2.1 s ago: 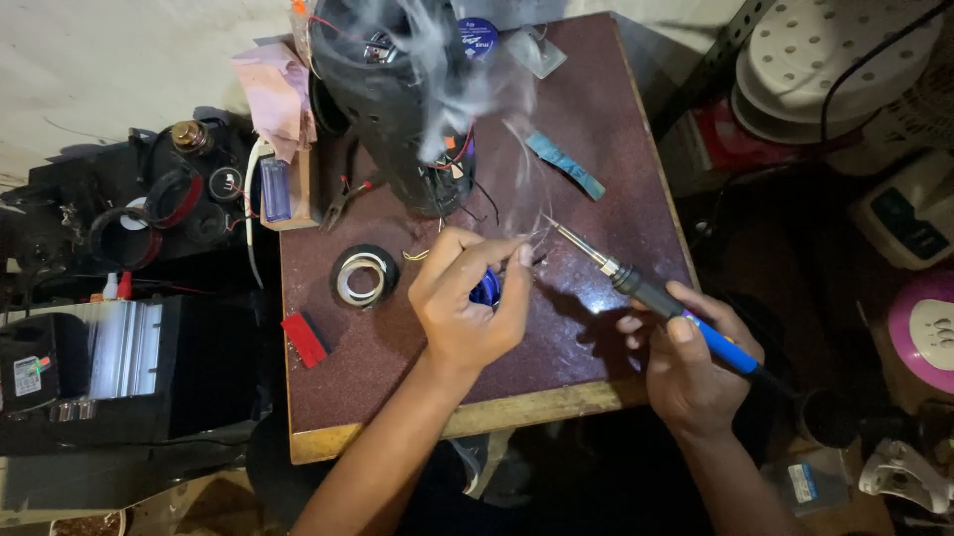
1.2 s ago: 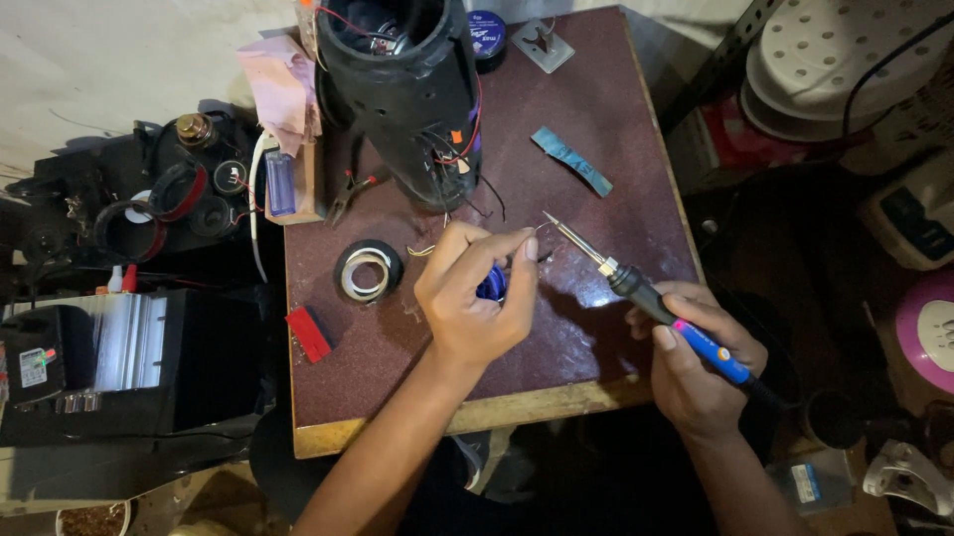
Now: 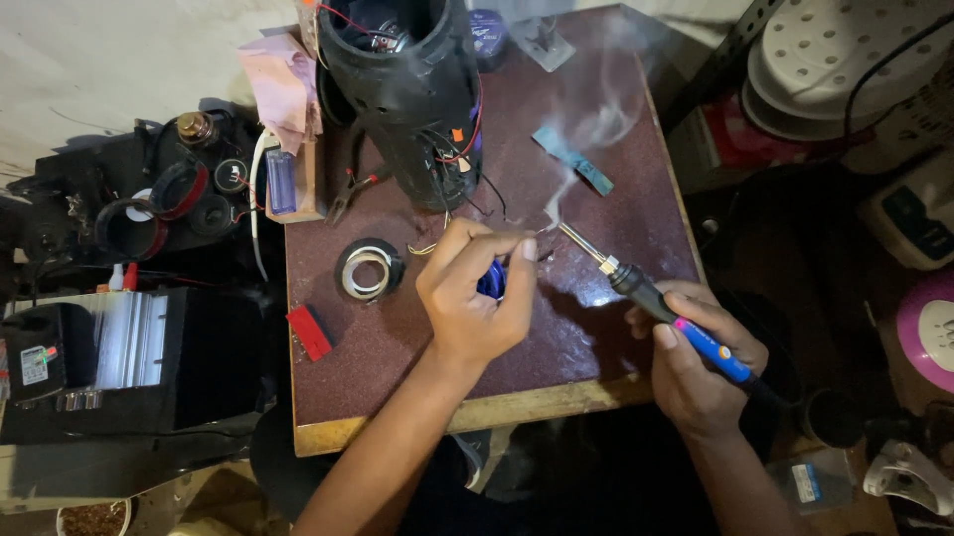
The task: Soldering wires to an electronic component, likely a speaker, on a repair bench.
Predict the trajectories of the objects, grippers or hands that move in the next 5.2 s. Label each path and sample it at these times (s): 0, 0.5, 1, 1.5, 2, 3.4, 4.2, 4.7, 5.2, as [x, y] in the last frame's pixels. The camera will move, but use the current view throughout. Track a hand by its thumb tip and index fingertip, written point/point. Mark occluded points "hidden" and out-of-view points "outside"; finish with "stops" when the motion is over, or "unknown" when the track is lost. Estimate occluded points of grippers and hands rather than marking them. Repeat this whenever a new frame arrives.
blue and black soldering iron: [653, 301] [652, 301] [649, 302] [649, 303] [655, 299] [655, 299] [662, 295] [670, 293] [679, 292]
left hand: [523, 240]/[530, 238] [500, 239]/[507, 250] [511, 244]/[518, 253] [514, 243]/[521, 252] [517, 245]/[520, 254] [523, 245]/[526, 252] [518, 240]/[518, 256] [515, 249]/[518, 263] [532, 252]/[538, 259]
right hand: [657, 331]/[667, 304] [655, 331]/[668, 304] [652, 333]/[666, 306] [654, 333]/[666, 306] [665, 328]/[673, 294] [669, 326]/[674, 288] [688, 324]/[684, 284] [696, 321]/[688, 285] [706, 303]/[695, 288]

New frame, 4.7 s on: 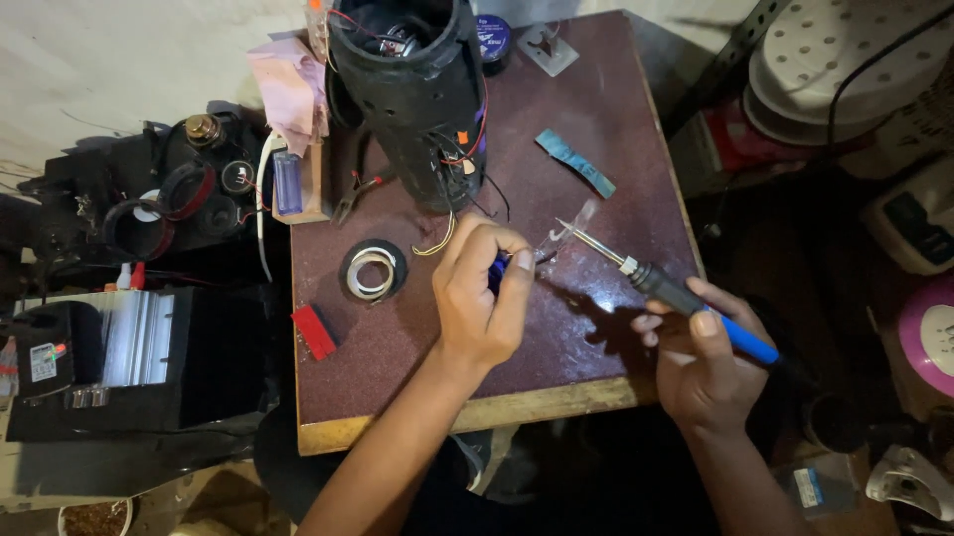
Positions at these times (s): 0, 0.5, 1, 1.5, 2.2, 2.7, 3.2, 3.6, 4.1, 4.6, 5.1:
blue and black soldering iron: [672, 293] [682, 292] [681, 291] [681, 292] [679, 293] [687, 289] [716, 273] [679, 283] [658, 300] stops
blue spool of solder wire: [498, 271] [505, 284] [509, 284] [512, 284] [512, 282] [494, 274] stops
left hand: [520, 248]/[523, 262] [536, 252]/[542, 258] [543, 251]/[548, 259] [544, 251]/[549, 259] [547, 251]/[551, 256] [509, 267]/[512, 285] [522, 259]/[520, 276] [524, 256]/[523, 268] [526, 251]/[530, 257] stops
right hand: [698, 321]/[690, 286] [708, 303]/[697, 288] [710, 303]/[699, 288] [708, 306]/[699, 288] [706, 304]/[697, 288] [716, 302]/[703, 290] [746, 288]/[721, 284] [687, 314]/[705, 280] [655, 333]/[679, 304] stops

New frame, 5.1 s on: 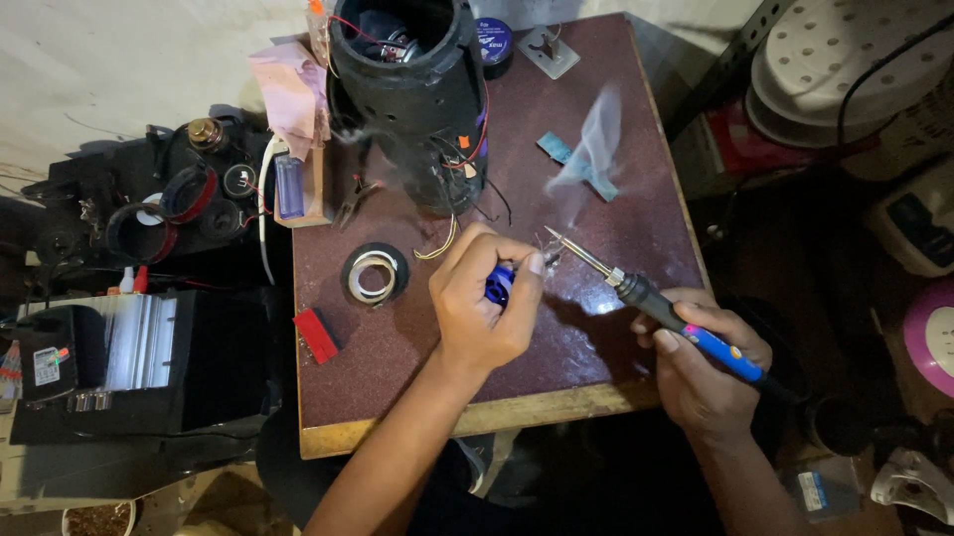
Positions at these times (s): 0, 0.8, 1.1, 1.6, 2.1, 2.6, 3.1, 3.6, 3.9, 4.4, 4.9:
blue and black soldering iron: [659, 308] [653, 310] [653, 310] [652, 311] [669, 300] [664, 302] [656, 305] [657, 305] [679, 294] [704, 287] [698, 289]
left hand: [531, 255]/[532, 267] [529, 255]/[529, 269] [529, 257]/[532, 268] [528, 255]/[531, 267] [505, 262]/[513, 275] [519, 255]/[520, 268] [521, 254]/[525, 269] [523, 252]/[524, 267] [513, 264]/[514, 283] [497, 272]/[518, 280] [495, 275]/[509, 278]
right hand: [655, 340]/[678, 312] [651, 342]/[672, 314] [654, 340]/[674, 313] [653, 342]/[673, 312] [673, 334]/[691, 295] [674, 333]/[687, 295] [669, 337]/[678, 298] [665, 339]/[677, 301] [697, 311]/[697, 287] [730, 299]/[706, 294] [725, 300]/[701, 297]

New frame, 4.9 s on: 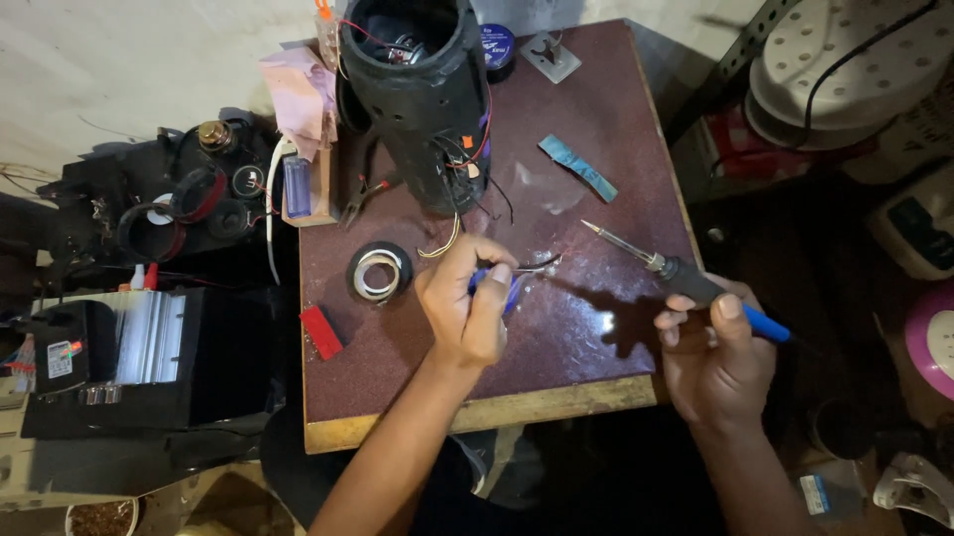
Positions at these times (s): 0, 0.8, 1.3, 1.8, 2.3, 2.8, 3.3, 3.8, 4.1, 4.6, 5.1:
blue and black soldering iron: [696, 286] [676, 294] [700, 288] [695, 301] stops
blue spool of solder wire: [493, 287] [493, 279] [544, 301] [564, 306] [559, 298] [563, 299] hidden hidden hidden hidden hidden
left hand: [497, 270]/[511, 273] [517, 263]/[517, 277] [572, 283]/[575, 279] [586, 285]/[587, 278] [583, 273]/[587, 273] [590, 269]/[594, 270] stops
right hand: [722, 297]/[699, 294] [692, 313]/[696, 288] [714, 302]/[719, 285] [702, 314]/[709, 297] [696, 314]/[705, 297] [702, 316]/[708, 298] [699, 318]/[706, 303] [695, 319]/[701, 307] [703, 317]/[708, 305] [703, 318]/[709, 303] [694, 318]/[701, 305]

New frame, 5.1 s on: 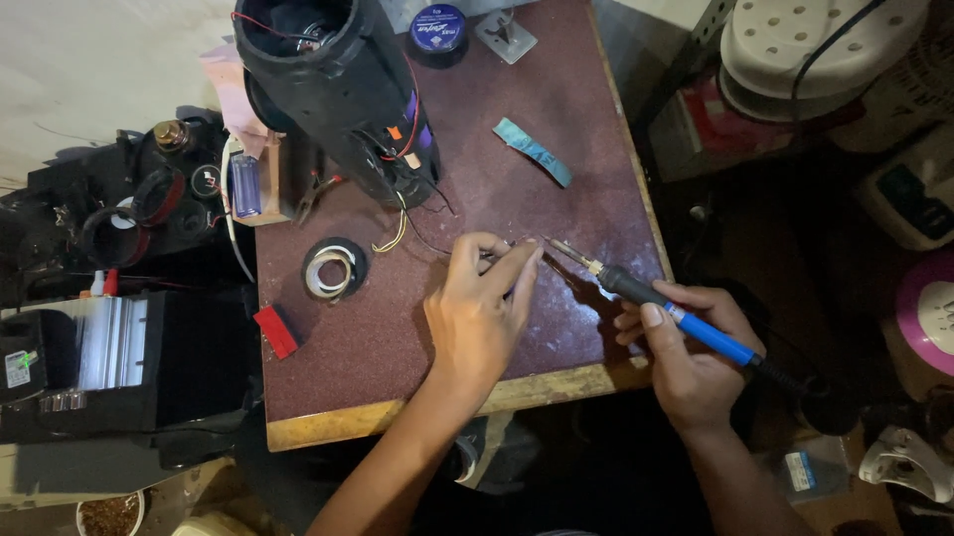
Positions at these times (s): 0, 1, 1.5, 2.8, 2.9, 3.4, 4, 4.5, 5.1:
blue and black soldering iron: [641, 293] [647, 292] [647, 292] [618, 306] [615, 305] [625, 288] [663, 264] [646, 270] [649, 275]
blue spool of solder wire: hidden hidden [511, 283] [539, 376] [534, 379] [502, 368] [477, 346] [477, 336] [431, 317]
left hand: [532, 254]/[533, 255] [525, 262]/[528, 265] [534, 278]/[530, 265] [562, 380]/[571, 351] [555, 385]/[568, 370] [512, 386]/[547, 363] [518, 326]/[531, 319] [508, 306]/[512, 305] [472, 274]/[477, 269]
right hand: [635, 306]/[645, 292] [649, 302]/[660, 288] [643, 303]/[655, 291] [590, 349]/[610, 326] [587, 349]/[607, 326] [600, 330]/[619, 309] [632, 307]/[652, 277] [680, 316]/[653, 276] [679, 315]/[671, 272]

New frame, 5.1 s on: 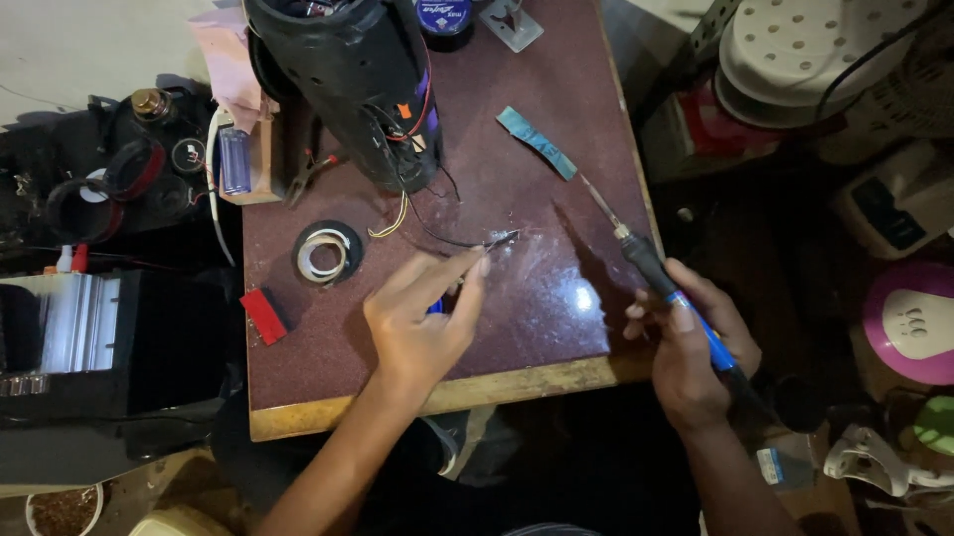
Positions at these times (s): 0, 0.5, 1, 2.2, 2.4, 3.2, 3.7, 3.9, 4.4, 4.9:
blue and black soldering iron: [653, 271] [657, 268] [652, 266] [650, 269] [651, 268] [655, 269] [656, 271] [652, 274] [627, 307] [616, 332]
blue spool of solder wire: [437, 305] [463, 285] [398, 282] [391, 294] [396, 298] [460, 297] [447, 326] [465, 331] [467, 323] hidden
thin black cable with stripped ends: [444, 240] [475, 245] [446, 241] [412, 237] [408, 235] [440, 248] [454, 251] stops
left hand: [480, 262]/[487, 257] [506, 261]/[511, 257] [454, 268]/[459, 266] [448, 284]/[454, 280] [462, 286]/[464, 282] [500, 284]/[502, 277] [489, 292]/[499, 288] [504, 298]/[507, 299] [501, 284]/[509, 276] [507, 285]/[514, 281]
right hand: [683, 311]/[674, 268] [682, 308]/[676, 266] [676, 304]/[681, 261] [671, 307]/[674, 262] [671, 308]/[675, 263] [676, 304]/[681, 263] [684, 306]/[674, 269] [677, 308]/[668, 271] [645, 339]/[641, 296] [634, 367]/[628, 324]

